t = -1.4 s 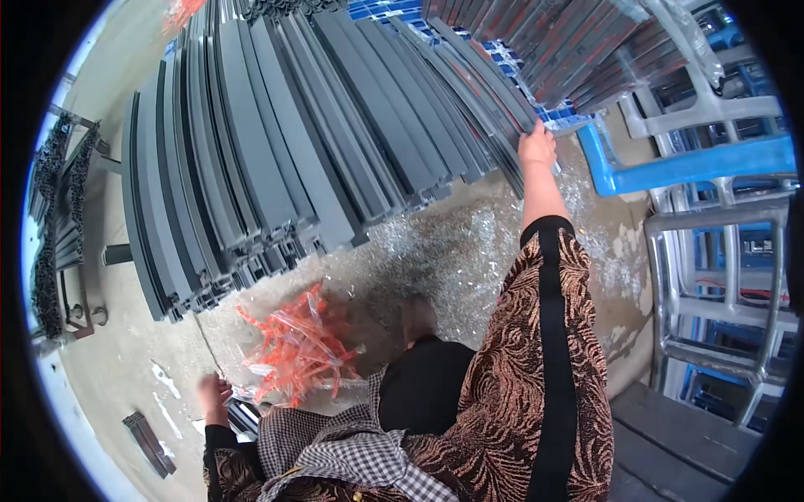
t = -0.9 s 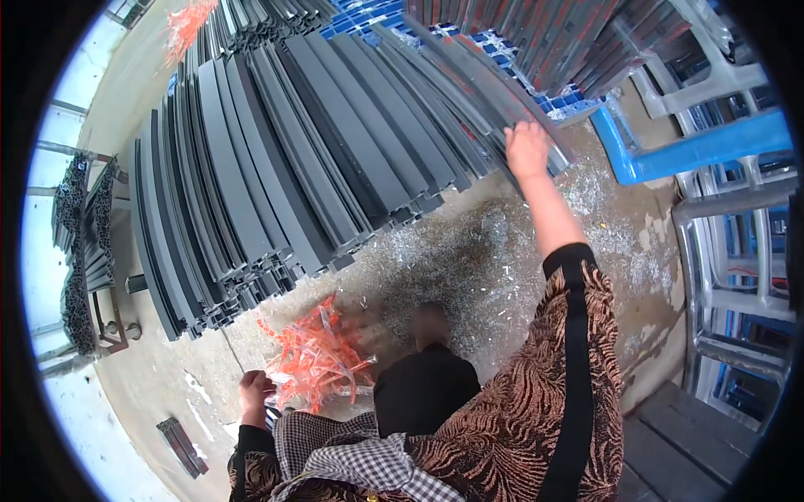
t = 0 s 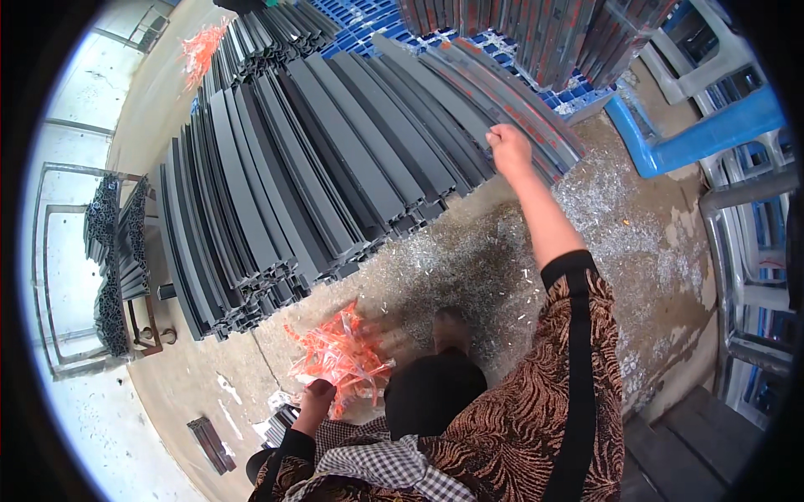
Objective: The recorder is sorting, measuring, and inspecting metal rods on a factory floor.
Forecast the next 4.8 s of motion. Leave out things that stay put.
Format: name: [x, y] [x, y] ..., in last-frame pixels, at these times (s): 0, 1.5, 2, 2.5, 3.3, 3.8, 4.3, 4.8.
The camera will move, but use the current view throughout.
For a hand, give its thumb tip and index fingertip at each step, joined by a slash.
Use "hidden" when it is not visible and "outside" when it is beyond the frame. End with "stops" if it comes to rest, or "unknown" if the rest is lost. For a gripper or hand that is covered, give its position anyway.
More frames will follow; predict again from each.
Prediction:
gray metal profile strip: [441, 85] [433, 101] [433, 101] hidden hidden hidden hidden hidden
gray metal profile strip: [487, 103] [478, 96] [501, 105] [233, 465] [269, 449] [267, 437] [242, 439] [254, 435]
clear protective film with red print: hidden hidden hidden [236, 456] hidden hidden hidden [246, 425]
left hand: [331, 390]/[331, 392] [338, 396]/[336, 396] [328, 395]/[329, 393] [200, 473]/[189, 449] [251, 425]/[241, 409] [260, 416]/[252, 407] [256, 414]/[253, 406] [250, 422]/[243, 414]
right hand: [488, 138]/[491, 136] [521, 145]/[527, 138] [526, 232]/[523, 213] [300, 422]/[291, 409] [232, 437]/[221, 427] [236, 432]/[225, 427] [232, 444]/[228, 446] [240, 421]/[235, 416]

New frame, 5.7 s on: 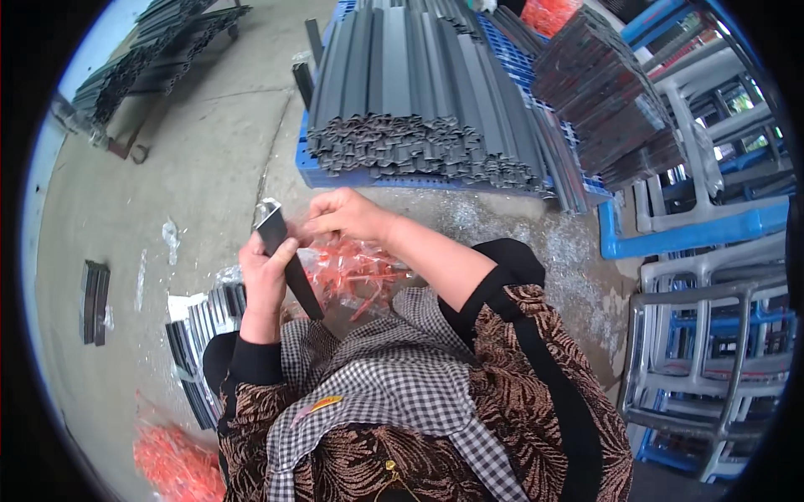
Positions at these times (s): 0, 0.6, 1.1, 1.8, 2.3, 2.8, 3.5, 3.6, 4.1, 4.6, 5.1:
gray metal profile strip: [291, 264] [223, 270] [168, 301] [229, 255] [259, 231] [491, 84] [495, 124] [495, 124] [495, 124] hidden hidden
gray metal profile strip: hidden hidden hidden hidden hidden hidden [552, 155] [552, 155] [556, 154] [551, 132] [293, 217]
clear protective film with red print: [305, 248] [378, 233] [465, 244] [380, 256] hidden hidden hidden hidden hidden hidden hidden
clear protective film with red print: hidden hidden hidden hidden hidden hidden hidden hidden hidden [543, 130] [290, 223]
left hand: [291, 242]/[288, 231] [116, 279]/[128, 280] [105, 324]/[114, 321] [132, 245]/[149, 249] [158, 211]/[175, 208] [249, 200]/[261, 201] [341, 276]/[339, 281] [351, 272]/[348, 276] [361, 272]/[357, 275] [430, 221]/[427, 207] [262, 202]/[267, 176]
right hand: [311, 229]/[318, 231] [442, 219]/[450, 221] [488, 217]/[489, 220] [335, 276]/[328, 270] [356, 249]/[335, 218] [500, 120]/[510, 110] [555, 199]/[560, 194] [560, 204]/[564, 198] [562, 203]/[568, 198] [566, 247]/[559, 226] [425, 242]/[407, 222]

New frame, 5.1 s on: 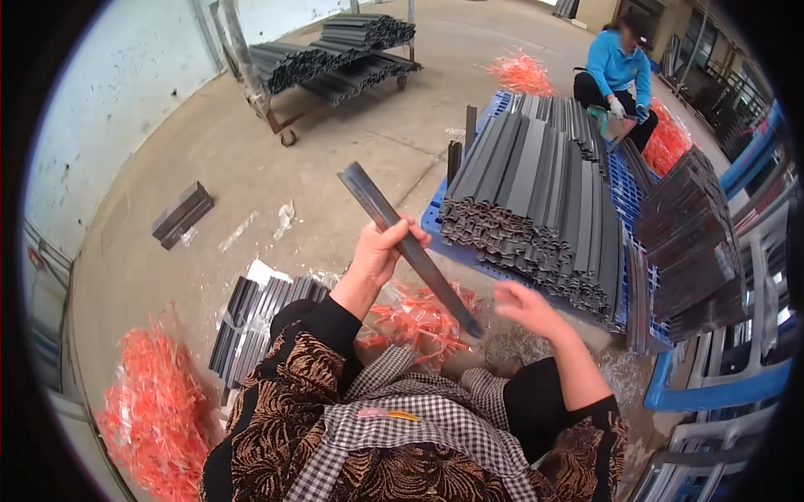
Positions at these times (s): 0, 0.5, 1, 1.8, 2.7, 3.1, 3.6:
gray metal profile strip: [412, 251] [438, 274] [445, 285] [442, 278] [433, 274] [429, 274] [420, 279]
clear protective film with red print: [412, 251] hidden hidden hidden [448, 252] [443, 248] [438, 255]
left hand: [402, 225]/[410, 211] [446, 261]/[449, 254] [453, 273]/[452, 259] [450, 279]/[439, 256] [443, 271]/[440, 256] [439, 265]/[440, 251] [410, 246]/[428, 254]
right hand: [499, 316]/[492, 296] [452, 224]/[456, 208] [461, 229]/[465, 220] [461, 241]/[460, 230] [463, 244]/[461, 243] [457, 237]/[461, 245] [446, 244]/[454, 259]

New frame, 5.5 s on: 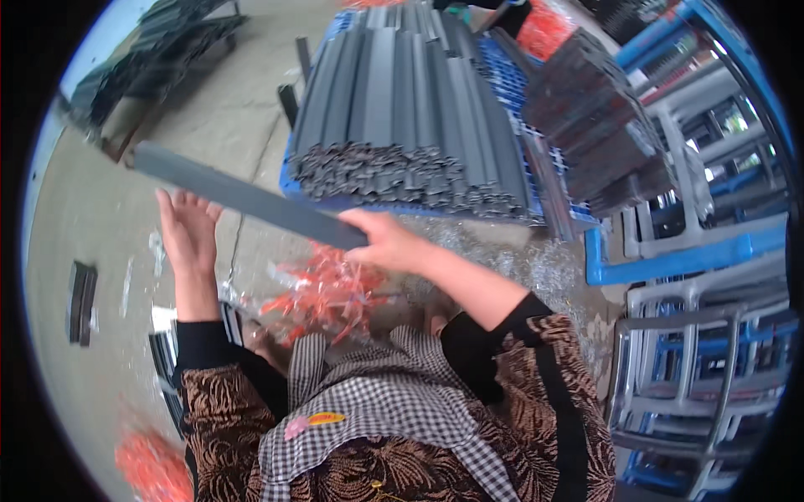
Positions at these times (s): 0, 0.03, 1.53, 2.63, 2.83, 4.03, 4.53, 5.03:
gray metal profile strip: [251, 201] [275, 177] hidden hidden hidden hidden hidden hidden
gray metal profile strip: hidden hidden [545, 188] [467, 118] [338, 208] [336, 267] [342, 267] [332, 264]
clear protective film with red print: hidden hidden hidden [465, 113] [338, 208] hidden hidden hidden
left hand: [155, 192]/[186, 172] [171, 187]/[202, 171] [353, 296]/[350, 298] [375, 206]/[384, 169] [285, 165]/[297, 142] [344, 252]/[340, 239] [350, 254]/[342, 241] [347, 249]/[335, 228]
right hand: [353, 258]/[341, 224] [376, 243]/[366, 208] [552, 232]/[554, 230] [531, 264]/[529, 232] [470, 279]/[465, 243] [305, 232]/[307, 212] [320, 237]/[320, 220] [332, 228]/[328, 222]

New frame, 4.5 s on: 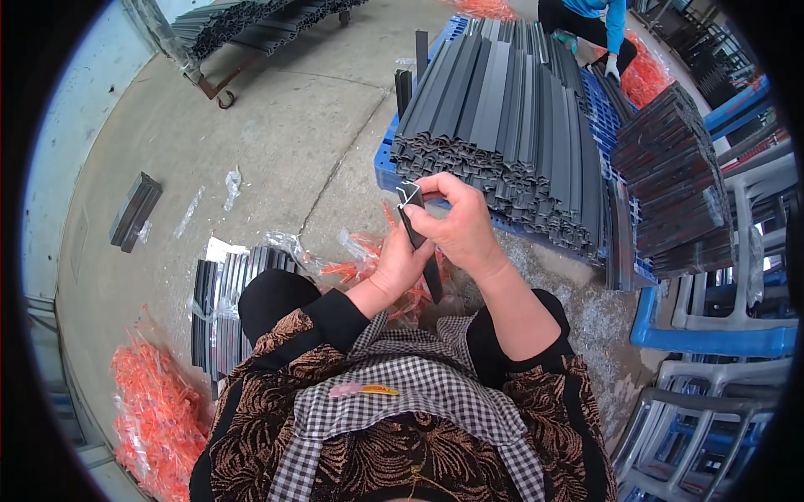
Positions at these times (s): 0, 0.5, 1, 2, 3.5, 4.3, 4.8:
gray metal profile strip: [423, 246] [416, 240] [418, 238] [325, 197] [217, 213] [321, 199] [444, 178]
clear protective film with red print: hidden hidden [412, 222] [325, 194] [523, 294] [439, 279] [461, 279]
left hand: [431, 239]/[426, 226] [429, 234]/[423, 212] [426, 233]/[420, 217] [211, 171]/[253, 162] [140, 214]/[158, 206] [194, 152]/[228, 149] [307, 123]/[337, 128]
right hand: [416, 211]/[420, 196] [430, 205]/[429, 198] [431, 206]/[432, 206] [435, 201]/[435, 203] [529, 252]/[530, 260] [425, 243]/[423, 241] [503, 251]/[498, 235]

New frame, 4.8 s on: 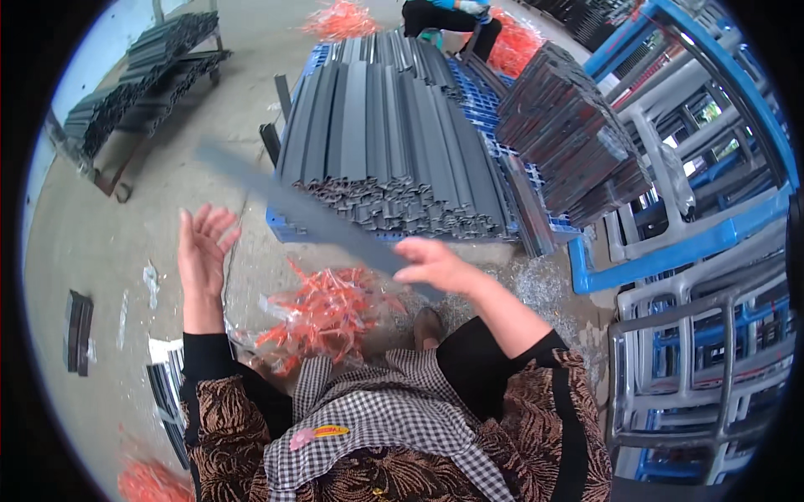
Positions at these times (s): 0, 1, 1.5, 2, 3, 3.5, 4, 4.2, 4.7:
gray metal profile strip: [320, 222] [503, 184] [503, 184] hidden hidden hidden hidden hidden hidden
gray metal profile strip: hidden [527, 201] [518, 204] [516, 191] [298, 286] [317, 286] [314, 283] [312, 281] [283, 265]
clear protective film with red print: hidden hidden [517, 204] [514, 190] hidden hidden hidden hidden [275, 259]
left hand: [183, 214]/[211, 208] [238, 281]/[244, 287] [319, 310]/[319, 314] [361, 287]/[364, 284] [286, 247]/[284, 228] [314, 258]/[302, 236] [312, 258]/[298, 231] [313, 261]/[299, 240] [267, 241]/[267, 231]
right hand: [400, 272]/[391, 257] [517, 240]/[522, 239] [515, 254]/[519, 248] [532, 295]/[524, 273] [265, 233]/[262, 213] [293, 238]/[287, 226] [294, 238]/[290, 232] [299, 243]/[295, 241] [290, 240]/[297, 242]

